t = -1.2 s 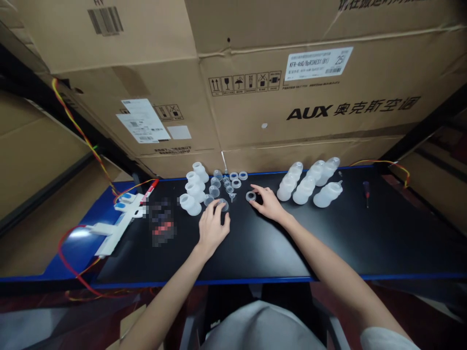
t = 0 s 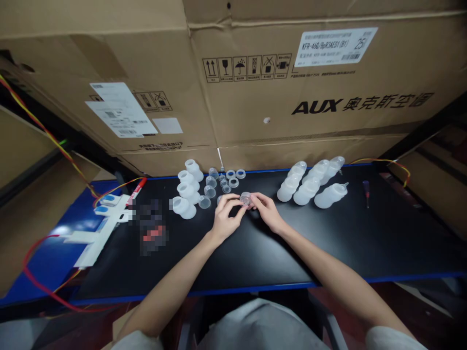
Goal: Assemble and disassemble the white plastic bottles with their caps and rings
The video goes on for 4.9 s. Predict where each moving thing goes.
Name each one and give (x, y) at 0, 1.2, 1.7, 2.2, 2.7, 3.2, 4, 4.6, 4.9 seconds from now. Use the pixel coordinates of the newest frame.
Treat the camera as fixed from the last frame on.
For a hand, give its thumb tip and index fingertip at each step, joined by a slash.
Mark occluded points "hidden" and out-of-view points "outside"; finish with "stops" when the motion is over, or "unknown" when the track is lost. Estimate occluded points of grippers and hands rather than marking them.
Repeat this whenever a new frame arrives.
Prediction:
white plastic bottle: (184, 208) (184, 208) (184, 208) (184, 208) (184, 208) (180, 203) (244, 216) (241, 228) (242, 232)
white screw ring: (246, 197) (244, 197) (248, 200) (249, 202) (256, 194) (257, 196) (262, 191) (246, 211) (246, 213)
clear silicone nipple: (243, 199) (242, 196) (248, 199) (250, 201) (256, 193) (257, 194) (262, 188) (248, 204) (249, 205)
left hand: (244, 206)/(242, 205) (239, 203)/(243, 200) (243, 215)/(251, 203) (244, 217)/(254, 202) (216, 199)/(215, 190) (183, 191)/(182, 187) (255, 225)/(243, 197) (253, 236)/(253, 231) (250, 239)/(253, 234)
right hand: (250, 196)/(245, 198) (247, 201)/(246, 195) (248, 208)/(243, 198) (246, 213)/(242, 203) (260, 189)/(254, 187) (258, 191)/(254, 191) (268, 185)/(259, 180) (254, 215)/(242, 191) (252, 218)/(242, 199)

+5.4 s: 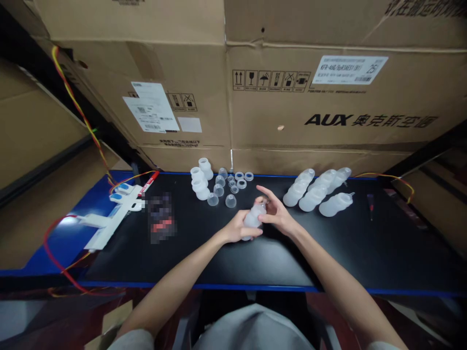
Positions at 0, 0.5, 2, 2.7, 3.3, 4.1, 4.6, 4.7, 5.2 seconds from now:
white plastic bottle: (252, 222) (243, 206) (260, 197) (264, 197) (259, 214) (253, 217) (246, 213) (250, 204) (263, 189)
clear dome cap: (231, 201) (231, 201) hidden (229, 202) (237, 207) (236, 212) (245, 202) (250, 195) (266, 174)
white screw ring: (258, 209) (247, 196) (262, 189) (251, 189) (242, 209) (241, 213) (245, 206) (250, 198) (265, 179)
clear silicone nipple: (261, 204) (249, 190) (264, 184) (247, 186) (236, 208) (236, 212) (244, 202) (250, 194) (266, 173)
left hand: (264, 232)/(259, 225) (255, 216)/(251, 211) (229, 196)/(232, 185) (229, 186)/(229, 185) (233, 187)/(234, 197) (234, 195)/(242, 206) (241, 205)/(238, 186) (250, 205)/(244, 185) (254, 211)/(258, 194)
right hand: (258, 217)/(257, 188) (261, 211)/(259, 188) (255, 204)/(260, 193) (259, 201)/(261, 190) (253, 217)/(250, 204) (248, 218)/(244, 206) (245, 220)/(246, 203) (250, 212)/(251, 198) (262, 204)/(268, 188)

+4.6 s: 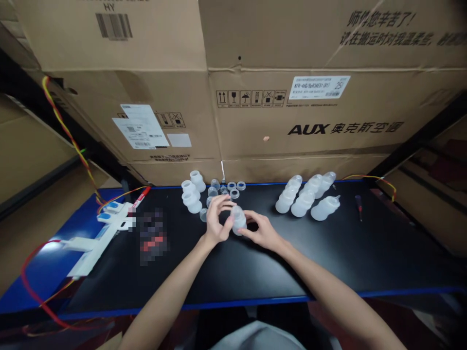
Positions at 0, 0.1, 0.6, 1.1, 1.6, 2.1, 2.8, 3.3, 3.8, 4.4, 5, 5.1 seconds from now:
white plastic bottle: (239, 223) (243, 213) (255, 197) (261, 197) (257, 193) (261, 196) (272, 195) stops
clear dome cap: (236, 212) (242, 204) (256, 182) (277, 190) (267, 184) (275, 186) stops
white screw ring: (237, 216) (242, 207) (256, 187) (272, 193) (264, 187) (270, 190) (275, 188) stops
white screw ring: (234, 193) (234, 193) (234, 193) (234, 193) (234, 193) (234, 193) (234, 193) (234, 193) (237, 199) (233, 202) stops
clear silicone nipple: (236, 212) (242, 203) (256, 181) (278, 190) (267, 183) (275, 185) (277, 183) hidden hidden hidden hidden hidden
left hand: (232, 215)/(229, 196) (242, 215)/(234, 195) (247, 221)/(251, 203) (244, 217)/(249, 198) (259, 197)/(256, 189) (259, 202)/(255, 192) (269, 205)/(265, 191) (222, 205)/(220, 200) (227, 207)/(232, 201) (226, 205)/(230, 201) (231, 207)/(227, 201) (231, 208)/(228, 202)
right hand: (238, 230)/(238, 213) (242, 222)/(243, 207) (254, 212)/(259, 195) (250, 218)/(246, 215) (247, 226)/(243, 230) (246, 233)/(238, 235) (252, 222)/(246, 218) (238, 203)/(234, 193) (237, 204)/(235, 188) (235, 206)/(232, 195) stops

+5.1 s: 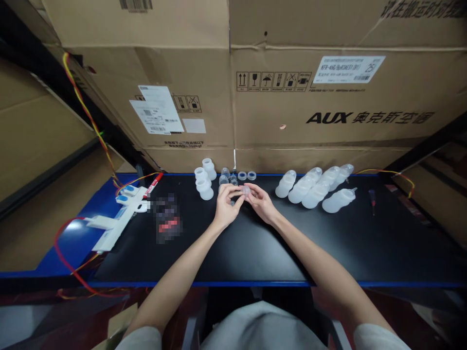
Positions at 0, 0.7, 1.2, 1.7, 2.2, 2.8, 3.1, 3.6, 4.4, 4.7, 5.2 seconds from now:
white plastic bottle: (204, 190) (204, 190) (204, 190) (204, 190) (204, 190) (204, 190) (204, 190) (204, 190) (209, 191) (230, 193) (234, 202)
white screw ring: (246, 192) (248, 195) (243, 196) (242, 197) (244, 195) (243, 195) (240, 196) (235, 196) (244, 189) stops
clear silicone nipple: (244, 193) (247, 195) (242, 196) (241, 197) (243, 195) (242, 195) (239, 196) (235, 195) (246, 186) (250, 185) (250, 185)
left hand: (244, 196)/(241, 190) (241, 196)/(239, 189) (243, 194)/(240, 193) (243, 197)/(240, 198) (243, 198)/(242, 196) (243, 196)/(238, 194) (241, 196)/(235, 195) (237, 194)/(232, 195) (217, 192)/(208, 183) (237, 199)/(229, 188) (242, 205)/(240, 195)
right hand: (248, 195)/(244, 185) (254, 188)/(248, 188) (245, 194)/(242, 191) (245, 199)/(242, 195) (247, 197)/(243, 193) (246, 196)/(243, 193) (245, 200)/(240, 193) (242, 202)/(236, 193) (251, 195)/(245, 191) (254, 197)/(251, 192) (250, 201)/(249, 193)

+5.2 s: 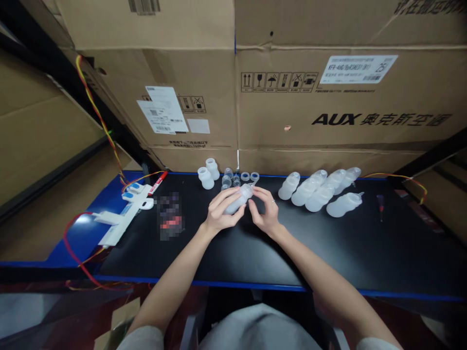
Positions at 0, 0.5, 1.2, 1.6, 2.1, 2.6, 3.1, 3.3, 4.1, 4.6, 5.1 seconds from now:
white plastic bottle: (236, 202) (235, 200) (234, 210) (244, 217) (253, 228) (292, 215) (271, 213) (269, 211) (274, 228) (272, 227) (268, 236)
clear dome cap: (240, 207) (240, 207) (240, 207) (240, 207) (240, 207) (238, 208) (248, 200) (244, 198) (255, 218) (256, 208) (255, 213)
white screw ring: (247, 192) (246, 191) (247, 196) (260, 214) (270, 230) (303, 211) (259, 206) (257, 205) (260, 222) (261, 214) (259, 220)
clear silicone nipple: (252, 186) (251, 187) (254, 192) (267, 216) (278, 233) (306, 210) (254, 203) (252, 202) (253, 218) (254, 207) (254, 212)
left hand: (243, 205)/(242, 195) (239, 204)/(243, 190) (232, 197)/(235, 196) (235, 193)/(237, 205) (246, 211)/(241, 228) (245, 206)/(247, 200) (245, 195)/(245, 191) (240, 193)/(241, 191) (261, 223)/(260, 215) (263, 222)/(261, 207) (260, 220)/(263, 211)
right hand: (251, 202)/(251, 193) (252, 195)/(256, 178) (245, 209)/(246, 194) (271, 208)/(267, 222) (264, 225)/(268, 224) (294, 212)/(306, 198) (266, 222)/(267, 207) (263, 219)/(265, 205) (265, 236)/(264, 221) (268, 226)/(266, 233) (266, 231)/(262, 233)

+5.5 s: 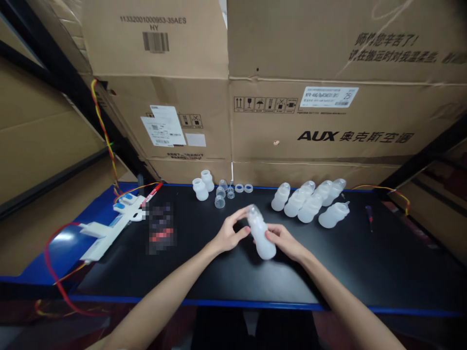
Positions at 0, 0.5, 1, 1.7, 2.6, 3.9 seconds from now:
white plastic bottle: (262, 239) (277, 214) (281, 211) stops
clear dome cap: (253, 213) (283, 206) (286, 201) stops
clear dome cap: (220, 202) (219, 203) (236, 211) (236, 212) (221, 203) (221, 200)
white screw ring: (255, 220) (282, 209) (284, 205) stops
white screw ring: (239, 188) (239, 188) (239, 188) (239, 188) (236, 195) (250, 207)
clear silicone nipple: (231, 194) (231, 194) (231, 194) (231, 194) (231, 194) (232, 210)
left hand: (250, 227)/(252, 208) (224, 203)/(222, 198) (240, 215)/(238, 200) (225, 211)/(230, 191) (226, 206)/(224, 188) (241, 213)/(234, 214)
right hand: (264, 233)/(257, 237) (273, 219)/(279, 213) (280, 216)/(294, 211) (237, 193)/(235, 189) (235, 195)/(235, 197) (251, 201)/(248, 203)

